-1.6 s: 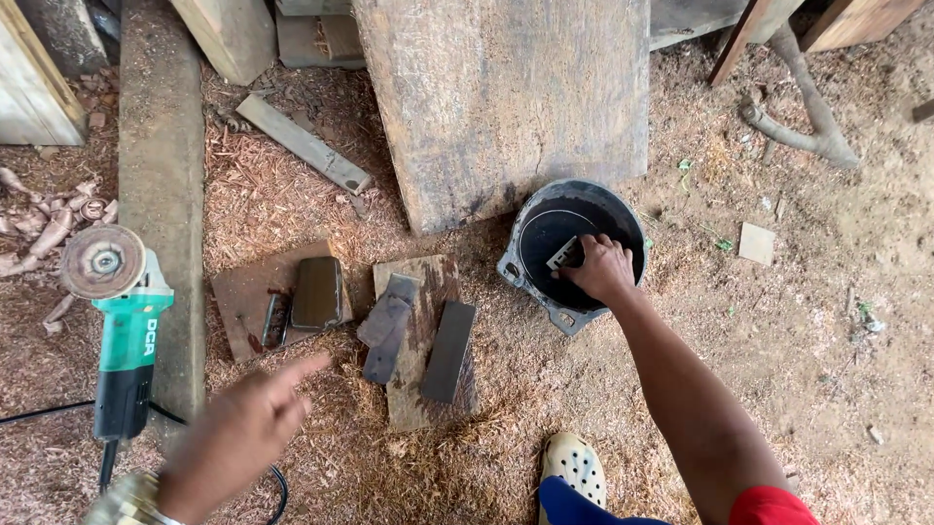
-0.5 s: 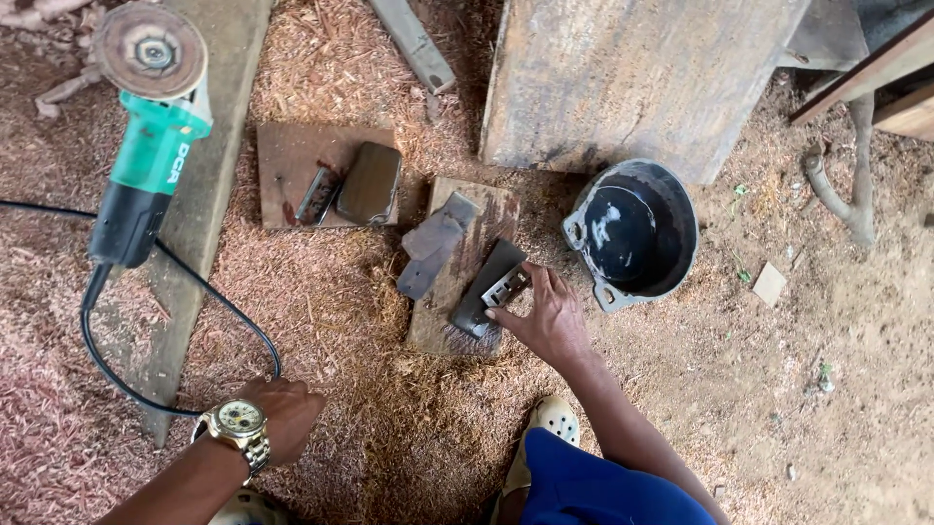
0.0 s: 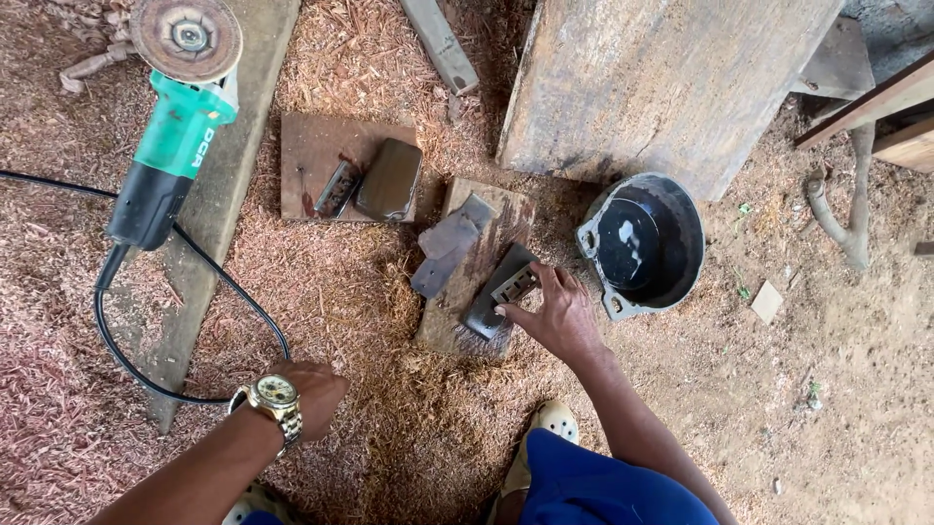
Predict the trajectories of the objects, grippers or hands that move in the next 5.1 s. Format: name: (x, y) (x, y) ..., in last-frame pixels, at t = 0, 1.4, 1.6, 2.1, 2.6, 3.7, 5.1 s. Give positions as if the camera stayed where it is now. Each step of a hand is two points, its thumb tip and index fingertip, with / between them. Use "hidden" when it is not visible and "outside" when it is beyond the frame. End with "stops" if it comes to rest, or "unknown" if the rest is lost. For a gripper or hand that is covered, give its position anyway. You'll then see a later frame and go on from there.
small metal planer blade in holder: (515, 286) (482, 332) (519, 288) (536, 271) (537, 265) (479, 342) (537, 270)
right hand: (501, 311)/(537, 259) (481, 342)/(518, 300) (505, 305)/(541, 274) (517, 293)/(557, 260) (519, 283)/(557, 262) (470, 367)/(496, 315) (520, 289)/(561, 260)

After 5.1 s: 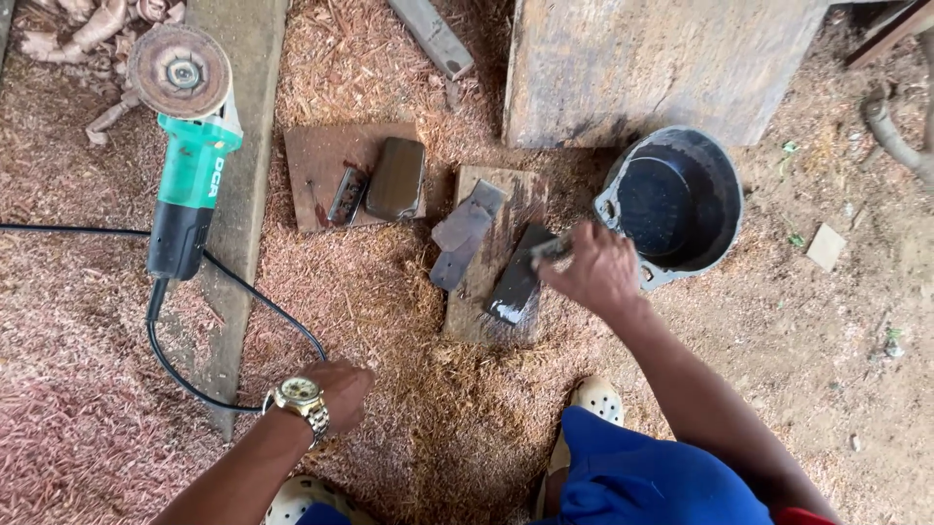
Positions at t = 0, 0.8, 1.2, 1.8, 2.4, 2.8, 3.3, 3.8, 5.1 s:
small metal planer blade in holder: (552, 249) (530, 273) (512, 302) (549, 246) (493, 336) (493, 334) (497, 328) (534, 270) (548, 254)
right hand: (536, 271)/(576, 236) (518, 293)/(551, 256) (509, 311)/(541, 288) (533, 262)/(575, 238) (488, 356)/(518, 307) (489, 343)/(518, 301) (493, 359)/(515, 298) (525, 283)/(555, 260) (530, 285)/(578, 265)

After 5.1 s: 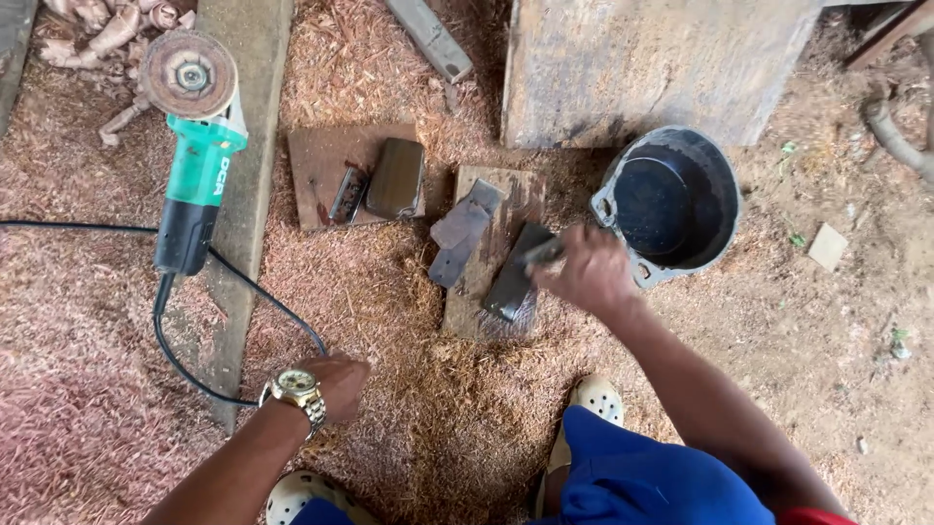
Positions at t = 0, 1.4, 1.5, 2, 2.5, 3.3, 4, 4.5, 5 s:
small metal planer blade in holder: (544, 254) (528, 268) (490, 335) (500, 327) (532, 274) (508, 306) (487, 325) (493, 329) (532, 277)
right hand: (526, 284)/(574, 265) (510, 286)/(556, 253) (487, 351)/(522, 300) (492, 348)/(523, 298) (524, 288)/(560, 264) (501, 322)/(541, 290) (482, 340)/(513, 307) (483, 363)/(508, 303) (517, 296)/(564, 269)

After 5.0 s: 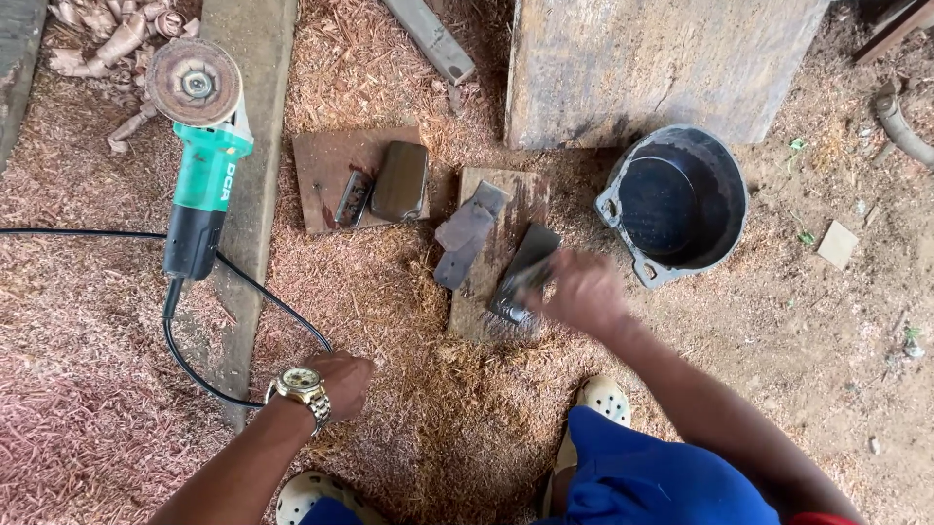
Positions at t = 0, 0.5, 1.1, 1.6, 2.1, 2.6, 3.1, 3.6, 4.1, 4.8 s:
small metal planer blade in holder: (536, 277) (567, 240) (495, 313) (499, 334) (537, 273) (552, 247) (542, 256) (499, 310) (492, 336) (532, 269)
right hand: (521, 297)/(567, 269) (540, 263)/(589, 237) (483, 333)/(525, 291) (492, 367)/(517, 311) (528, 295)/(572, 267) (537, 257)/(576, 230) (528, 275)/(574, 246) (503, 316)/(541, 285) (489, 338)/(524, 306) (519, 286)/(561, 259)

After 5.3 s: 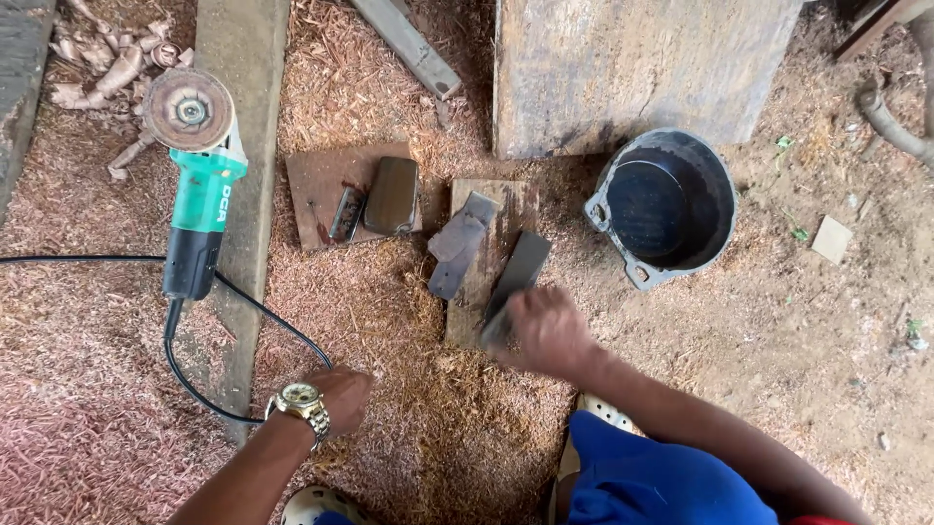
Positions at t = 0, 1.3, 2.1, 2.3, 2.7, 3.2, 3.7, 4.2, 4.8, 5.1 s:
small metal planer blade in holder: (496, 328) (495, 335) (489, 326) (536, 271) (527, 292) (553, 256) (553, 259) (520, 288) (487, 377) (566, 311)
left hand: (346, 406)/(352, 404) (351, 414)/(353, 408) (346, 407)/(352, 405) (343, 408)/(352, 408) (347, 406)/(355, 405) (348, 417)/(352, 412) (346, 418)/(351, 414) (343, 412)/(354, 407) (357, 410)/(358, 409) (422, 357)/(420, 350)
right hand: (498, 325)/(537, 300) (488, 363)/(513, 316) (498, 332)/(536, 294) (522, 290)/(565, 264) (514, 315)/(560, 285) (533, 280)/(574, 256) (541, 268)/(580, 238) (510, 309)/(551, 277) (487, 409)/(507, 343) (613, 300)/(548, 314)

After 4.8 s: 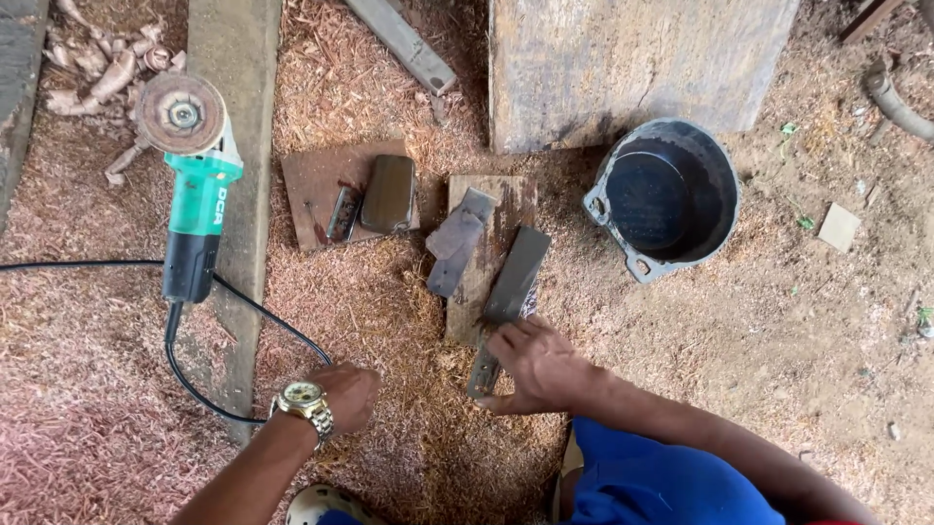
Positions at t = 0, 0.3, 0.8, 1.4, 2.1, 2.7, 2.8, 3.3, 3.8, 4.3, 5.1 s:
small metal planer blade in holder: (485, 370) (560, 302) (589, 319) (595, 324) (577, 325) (575, 327) (575, 327) (554, 317) (534, 318) (523, 322) (637, 203)
left hand: (357, 405)/(359, 404) (418, 352)/(417, 345) (583, 333)/(580, 291) (603, 333)/(598, 313) (570, 336)/(590, 304) (565, 337)/(586, 311) (566, 336)/(585, 311) (550, 317)/(545, 309) (532, 310)/(526, 305) (521, 308)/(518, 302) (505, 306)/(505, 303)
right hand: (485, 402)/(505, 336) (607, 291)/(542, 306) (621, 296)/(550, 308) (604, 314)/(540, 332) (595, 307)/(529, 316) (593, 311)/(524, 317) (592, 310)/(521, 315) (578, 300)/(529, 333) (547, 327)/(551, 290) (528, 356)/(543, 285) (627, 237)/(664, 175)

